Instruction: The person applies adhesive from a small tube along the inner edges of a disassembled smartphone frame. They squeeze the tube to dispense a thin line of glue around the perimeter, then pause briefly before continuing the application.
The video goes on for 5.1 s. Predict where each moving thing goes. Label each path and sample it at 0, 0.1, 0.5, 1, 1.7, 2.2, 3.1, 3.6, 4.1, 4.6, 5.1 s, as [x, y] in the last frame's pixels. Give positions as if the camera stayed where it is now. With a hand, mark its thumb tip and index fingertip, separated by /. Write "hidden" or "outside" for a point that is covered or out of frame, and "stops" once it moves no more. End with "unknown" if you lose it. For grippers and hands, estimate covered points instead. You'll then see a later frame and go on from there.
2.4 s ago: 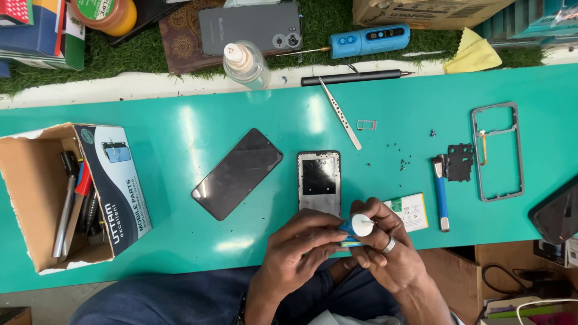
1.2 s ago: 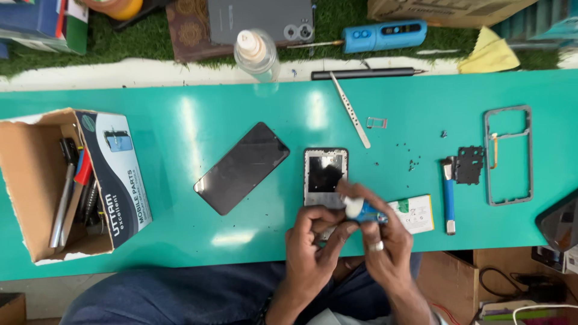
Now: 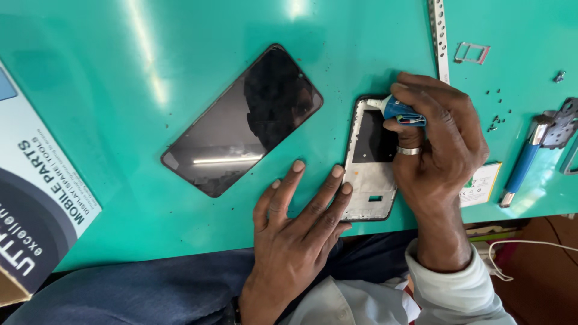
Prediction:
blue glue tube: [399, 110] [399, 110] [395, 117] [393, 122] [389, 122] [388, 125] [388, 128] [386, 129] [384, 135] [385, 138] [383, 141]
right hand: [391, 105]/[399, 88] [392, 105]/[398, 90] [388, 110]/[395, 93] [388, 118]/[393, 99] [382, 118]/[388, 99] [386, 120]/[388, 103] [375, 125]/[388, 107] [378, 127]/[388, 108] [388, 134]/[387, 112] [385, 131]/[387, 114] [381, 132]/[387, 118]

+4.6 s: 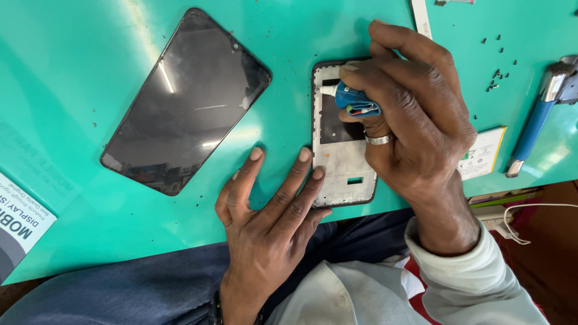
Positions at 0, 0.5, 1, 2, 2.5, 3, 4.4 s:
blue glue tube: [353, 99] [351, 105] [352, 106] [353, 111] [356, 110] [355, 115] [358, 119]
right hand: [354, 89]/[350, 63] [349, 91]/[351, 69] [349, 93]/[351, 72] [351, 98]/[351, 78] [356, 98]/[355, 76] [366, 100]/[350, 84] [371, 117]/[356, 89]

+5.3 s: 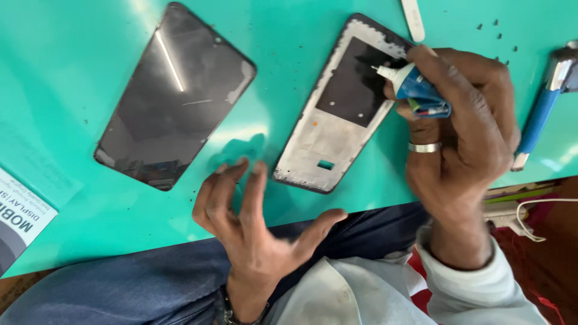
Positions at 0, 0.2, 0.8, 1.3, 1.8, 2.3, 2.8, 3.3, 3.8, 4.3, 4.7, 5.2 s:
blue glue tube: [417, 88] [383, 110] [369, 94] [305, 103] [243, 120] [239, 122] [240, 124] [241, 126] [245, 130] [250, 134] [252, 136] [256, 140]
silver and black phone frame: [343, 108] [328, 90] [335, 90] [322, 82] [323, 82] [325, 83] [325, 84] stops
black phone screen: [175, 98] [175, 98] [159, 93] [155, 88] [160, 97] stops
left hand: [320, 201]/[258, 164] [283, 184]/[230, 161] [301, 180]/[222, 136] [293, 163]/[218, 116] [289, 166]/[235, 144] [288, 168]/[243, 150] stops
right hand: [410, 100]/[422, 61] [375, 118]/[405, 72] [381, 96]/[392, 65] [322, 101]/[310, 71] [263, 117]/[247, 93] [255, 125]/[239, 98] [255, 128]/[246, 100] [256, 126]/[249, 104] [264, 124]/[246, 105] [270, 122]/[251, 107] [268, 128]/[252, 110] [281, 123]/[257, 114]

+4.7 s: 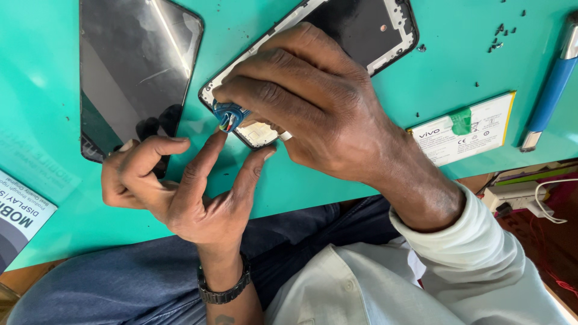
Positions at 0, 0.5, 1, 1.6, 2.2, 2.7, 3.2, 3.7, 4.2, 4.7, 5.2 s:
blue glue tube: [229, 115] [235, 119] [240, 120] [242, 121] [250, 125] [253, 130] [256, 132] [257, 134] [261, 137] [259, 134] [263, 142]
left hand: [274, 150]/[227, 134] [276, 150]/[227, 130] [275, 150]/[229, 129] [276, 149]/[228, 130] [276, 144]/[175, 112] [274, 144]/[174, 113] [277, 143]/[175, 110] [275, 143]/[175, 113] stops
right hand: [249, 106]/[226, 86] [263, 100]/[231, 90] [267, 103]/[236, 90] [271, 103]/[241, 92] [277, 108]/[249, 99] [280, 116]/[256, 108] [285, 117]/[259, 110] [289, 120]/[252, 112] [288, 124]/[260, 117] [286, 118]/[258, 112] [285, 133]/[259, 122]

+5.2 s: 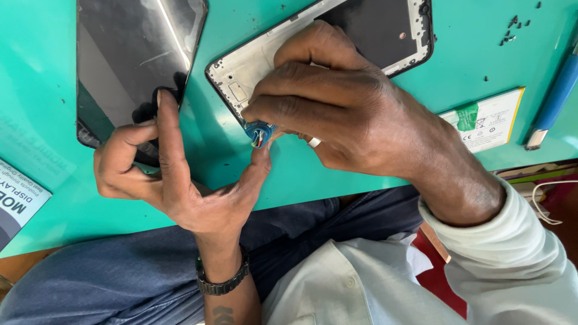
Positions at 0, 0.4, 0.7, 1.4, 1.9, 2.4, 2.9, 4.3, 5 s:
blue glue tube: [259, 133] [262, 134] [265, 136] [261, 127] [257, 122] [371, 96] [464, 175] [374, 73] [371, 71]
silver and black phone frame: [319, 55] [319, 55] [321, 53] [322, 54] [320, 54] [325, 66] [338, 82] [331, 127] [328, 126]
left hand: [275, 137]/[170, 100] [270, 138]/[170, 100] [270, 138]/[171, 99] [280, 135]/[175, 98] [277, 134]/[173, 99] [253, 124]/[162, 98] [321, 143]/[270, 100] [329, 201]/[268, 170] [330, 203]/[267, 170]
right hand: [283, 124]/[256, 110] [276, 130]/[255, 112] [284, 129]/[260, 113] [282, 116]/[258, 107] [277, 112]/[253, 101] [373, 132]/[354, 92] [453, 207]/[455, 153] [370, 85]/[394, 48] [366, 84]/[389, 48]

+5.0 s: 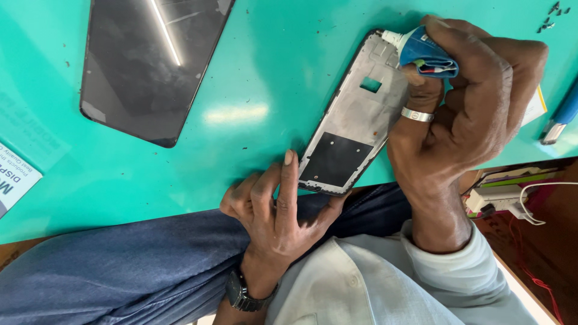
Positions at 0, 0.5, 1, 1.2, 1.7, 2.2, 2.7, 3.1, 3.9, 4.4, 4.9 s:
blue glue tube: [421, 53] [411, 58] [409, 62] [408, 64] [423, 52] [416, 56] [406, 63] [402, 70] [401, 75] [397, 81] [394, 86]
right hand: [418, 65]/[440, 31] [408, 67]/[429, 36] [407, 70]/[425, 38] [403, 69]/[424, 41] [414, 58]/[439, 34] [407, 57]/[435, 32] [402, 65]/[423, 39] [394, 69]/[418, 46] [393, 77]/[411, 49] [389, 80]/[405, 58] [383, 90]/[402, 61]

